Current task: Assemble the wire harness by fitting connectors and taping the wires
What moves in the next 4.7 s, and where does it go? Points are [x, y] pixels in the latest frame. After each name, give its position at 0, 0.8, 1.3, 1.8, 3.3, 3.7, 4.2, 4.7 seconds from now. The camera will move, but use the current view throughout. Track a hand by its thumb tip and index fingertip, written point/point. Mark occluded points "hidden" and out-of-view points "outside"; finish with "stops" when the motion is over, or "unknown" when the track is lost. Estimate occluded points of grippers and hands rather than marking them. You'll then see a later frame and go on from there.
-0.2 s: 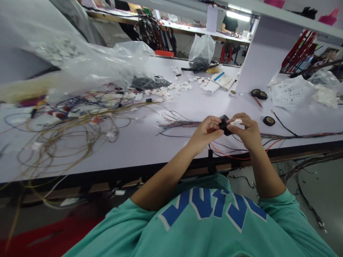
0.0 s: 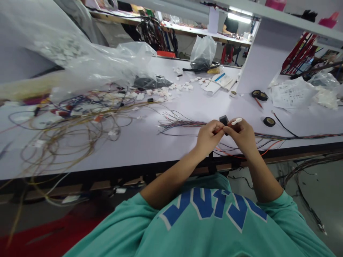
black tape roll: [224, 121] [222, 124] [216, 119] [222, 132] [198, 131] [194, 140] [193, 134] [196, 143]
multicolored wire harness with white connectors: [225, 128] [227, 131] [229, 129] [219, 122] [188, 130] [189, 126] [189, 129] [194, 127]
left hand: [225, 131]/[222, 132] [228, 138]/[222, 130] [226, 120]/[226, 128] [221, 123]/[216, 125] [184, 128]/[186, 130] [180, 119]/[184, 118] [192, 123]/[192, 131] [196, 130]/[197, 131]
right hand: [224, 127]/[226, 126] [228, 126]/[234, 128] [229, 127]/[233, 129] [218, 119]/[223, 121] [196, 130]/[195, 131] [196, 134]/[194, 133] [196, 150]/[191, 154] [203, 126]/[197, 127]

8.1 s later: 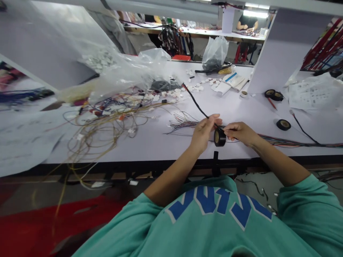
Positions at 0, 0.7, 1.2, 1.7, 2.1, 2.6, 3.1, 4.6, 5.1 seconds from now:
black tape roll: [220, 137] [235, 139] [232, 143] [235, 132] [229, 135] [236, 141] [249, 136] [241, 139] [241, 139]
multicolored wire harness with white connectors: [219, 127] [221, 132] [222, 126] [225, 131] [231, 124] [231, 129] [234, 130] [237, 128] [242, 125]
left hand: [219, 121]/[220, 122] [224, 130]/[223, 132] [225, 122]/[224, 126] [228, 127]/[227, 132] [230, 116]/[231, 120] [235, 125]/[232, 130] [237, 125]/[234, 129] [240, 120]/[235, 124] [244, 120]/[243, 124]
right hand: [222, 133]/[222, 135] [229, 150]/[225, 140] [237, 140]/[225, 135] [237, 134]/[234, 131] [237, 132]/[236, 134] [241, 148]/[230, 147] [239, 151]/[239, 136] [242, 154]/[234, 155] [248, 127]/[242, 126]

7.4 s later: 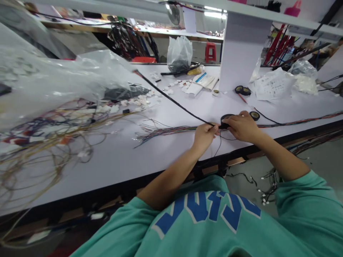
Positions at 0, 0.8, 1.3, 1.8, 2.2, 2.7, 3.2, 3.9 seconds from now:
black tape roll: [228, 121] [219, 140] [215, 142] [226, 127] [226, 131] [225, 130] [224, 132] [237, 125]
left hand: [217, 125]/[221, 126] [220, 125]/[222, 128] [224, 125]/[222, 129] [217, 127]/[218, 130] [218, 129]/[219, 133] [217, 126]/[218, 127] [221, 132]/[220, 138] [219, 133]/[222, 128]
right hand: [228, 128]/[222, 123] [222, 130]/[222, 127] [223, 136]/[221, 138] [236, 137]/[227, 132] [226, 133]/[222, 131] [224, 131]/[219, 130] [222, 133]/[220, 131] [231, 130]/[228, 131]

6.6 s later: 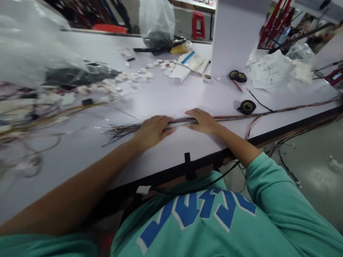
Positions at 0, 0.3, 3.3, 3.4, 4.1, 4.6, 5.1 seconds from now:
multicolored wire harness with white connectors: [206, 119] [236, 119] [252, 123] [252, 123] [256, 120] [261, 117] [263, 117]
left hand: [171, 127]/[170, 120] [165, 124]/[164, 125] unknown
right hand: [189, 125]/[185, 113] [245, 111]/[242, 110] [256, 125]/[253, 121] [256, 124]/[252, 121] [263, 119]/[257, 117] [266, 118]/[263, 116] [266, 117]/[264, 117]

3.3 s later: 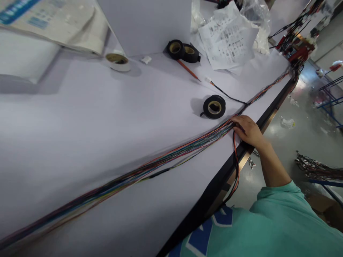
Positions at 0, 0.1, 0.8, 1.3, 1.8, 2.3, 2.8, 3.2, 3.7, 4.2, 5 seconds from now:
multicolored wire harness with white connectors: [228, 126] [228, 126] [230, 117] [237, 116] [238, 113] [239, 114] [239, 115] [241, 114] [243, 115] stops
right hand: [233, 128]/[228, 123] [233, 127]/[227, 123] [238, 114]/[230, 113] [240, 112]/[237, 111] [241, 111]/[238, 112] [241, 111]/[238, 112] [241, 113]/[239, 114] [241, 112]/[239, 114] [244, 111]/[242, 112] [244, 111]/[243, 114] [245, 111]/[245, 114]

